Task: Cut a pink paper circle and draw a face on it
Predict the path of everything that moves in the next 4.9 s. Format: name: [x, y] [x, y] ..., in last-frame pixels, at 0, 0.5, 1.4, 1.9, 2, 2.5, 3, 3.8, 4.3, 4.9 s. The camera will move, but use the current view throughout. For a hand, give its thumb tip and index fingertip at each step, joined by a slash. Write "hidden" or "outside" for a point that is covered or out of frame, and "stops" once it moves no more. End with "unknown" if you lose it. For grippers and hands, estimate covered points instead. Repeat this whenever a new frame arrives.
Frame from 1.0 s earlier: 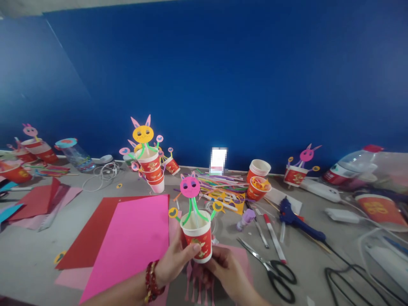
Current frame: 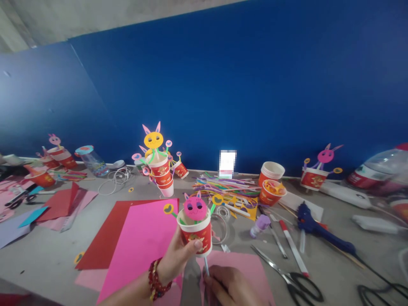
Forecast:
red paper cup puppet with pink face and green arms: [196, 227] [205, 234] [194, 225] [197, 227] [190, 221] [191, 222] [203, 233] [205, 235] [206, 232] [224, 247]
left hand: [200, 240]/[206, 220] [212, 253]/[214, 231] [198, 233]/[204, 217] [203, 243]/[209, 226] [196, 234]/[204, 221] [200, 240]/[208, 226] [211, 255]/[216, 237] [213, 260]/[216, 242] [212, 255]/[210, 226] [226, 285]/[226, 237]
right hand: [206, 275]/[211, 294] [211, 267]/[211, 282] [206, 277]/[215, 299] [210, 271]/[218, 291] [209, 275]/[218, 298] [210, 274]/[219, 296] [211, 270]/[218, 290] [213, 269]/[211, 278] [230, 257]/[226, 243] [227, 266]/[228, 237]

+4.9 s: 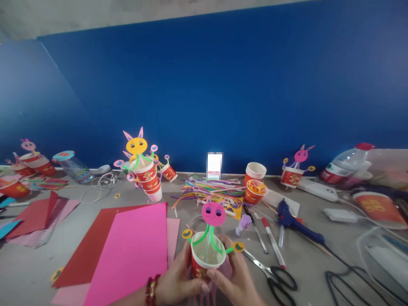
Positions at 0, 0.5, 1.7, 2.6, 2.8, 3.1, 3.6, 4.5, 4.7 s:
red paper cup puppet with pink face and green arms: [208, 250] [215, 244] [209, 243] [193, 244] [173, 234] [169, 255] [174, 253] [184, 249] [181, 250]
red paper cup puppet with yellow face and yellow arms: [168, 172] [168, 172] [168, 172] [168, 172] [168, 172] [163, 172] [167, 168] [198, 224] [193, 224]
left hand: [207, 287]/[209, 239] [190, 246]/[195, 224] [179, 254]/[181, 236] [194, 273]/[194, 236] [177, 255]/[176, 227] [167, 286]/[168, 237] unknown
right hand: [210, 268]/[212, 239] [219, 260]/[221, 232] [212, 257]/[212, 234] [203, 264]/[202, 237] [204, 216]/[199, 201] [171, 175]/[167, 170] [167, 172]/[168, 167] [217, 224]/[214, 227] [213, 222]/[213, 229]

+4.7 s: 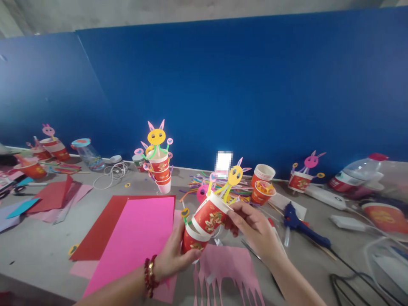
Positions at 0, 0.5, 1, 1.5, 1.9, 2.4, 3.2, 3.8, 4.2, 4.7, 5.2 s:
red paper cup puppet with pink face and green arms: [194, 236] [193, 238] [192, 238] [191, 239] [191, 240] [192, 240] [193, 240] [194, 241] [191, 238] [190, 235] [200, 176]
red paper cup puppet with yellow face and yellow arms: [214, 208] [214, 215] [216, 218] [215, 221] [214, 219] [210, 222] [209, 217] [208, 220] [200, 209] [193, 205] [207, 155]
left hand: [199, 249]/[197, 217] [198, 252]/[195, 220] [198, 253]/[196, 218] [200, 260]/[195, 221] [201, 259]/[197, 221] [201, 257]/[196, 218] [198, 255]/[195, 218] [199, 258]/[199, 219] [191, 244]/[194, 214] [188, 239]/[191, 215] [189, 230]/[189, 209]
right hand: [230, 211]/[228, 218] [225, 224]/[227, 222] [227, 229]/[232, 231] [226, 235]/[227, 229] [222, 230]/[225, 229] [219, 232]/[221, 236] [212, 230]/[206, 224] [212, 235]/[202, 219] [218, 236]/[211, 218] [195, 251]/[199, 231] [197, 182]/[203, 177]

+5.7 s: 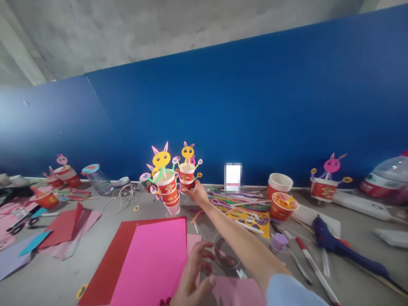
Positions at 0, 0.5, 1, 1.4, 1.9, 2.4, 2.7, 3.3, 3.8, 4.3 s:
red paper cup puppet with pink face and green arms: [187, 183] [185, 184] [182, 183] [183, 182] [183, 183] [182, 185] stops
red paper cup puppet with yellow face and yellow arms: [187, 169] [182, 172] [179, 172] [180, 172] [179, 173] hidden hidden hidden hidden hidden
left hand: [211, 277]/[211, 245] [216, 282]/[215, 248] [215, 284]/[216, 249] [217, 282]/[218, 251] [218, 283]/[220, 253] [218, 284]/[219, 255] [218, 284]/[219, 256] [217, 281]/[219, 255] [217, 281]/[220, 257] [217, 281]/[221, 257]
right hand: [183, 190]/[189, 184] [181, 194]/[186, 187] [178, 194]/[183, 187] [180, 195]/[184, 186] [180, 197]/[185, 187] [179, 196]/[180, 187] [176, 194]/[176, 185] [174, 197]/[174, 182] [175, 196]/[173, 185] [177, 196]/[177, 185]

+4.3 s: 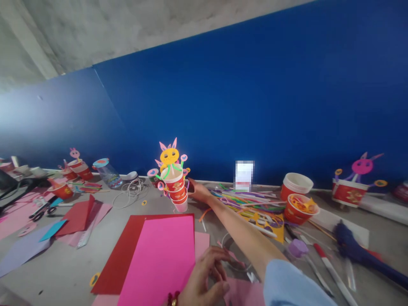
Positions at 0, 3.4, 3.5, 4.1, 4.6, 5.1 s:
small yellow paper circle with dark heart: [143, 202] hidden [142, 208] [237, 305] [243, 302] [244, 301]
right hand: [184, 193]/[184, 182] [251, 293]/[242, 289] [251, 293]/[242, 288] outside outside outside

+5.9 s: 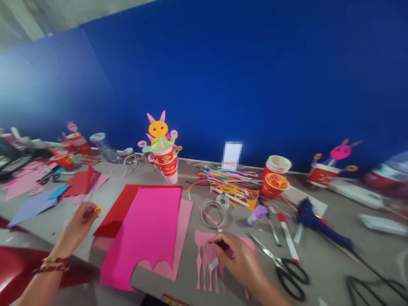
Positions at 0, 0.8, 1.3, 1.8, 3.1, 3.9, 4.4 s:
small yellow paper circle with dark heart: [210, 242] [271, 230] [242, 241] [225, 203] stops
small yellow paper circle with dark heart: [98, 210] [226, 200] [215, 194] [213, 193] [215, 199] stops
left hand: [105, 206]/[102, 211] [222, 204]/[222, 206] [207, 202]/[219, 192] [216, 196]/[216, 197] [215, 195]/[214, 191] [213, 230]/[214, 201] [210, 211]/[210, 213]
right hand: [215, 245]/[212, 248] [275, 233]/[274, 237] [248, 243]/[247, 247] [227, 204]/[226, 207] [223, 212]/[224, 204] [229, 236]/[225, 235] [229, 237]/[227, 238]

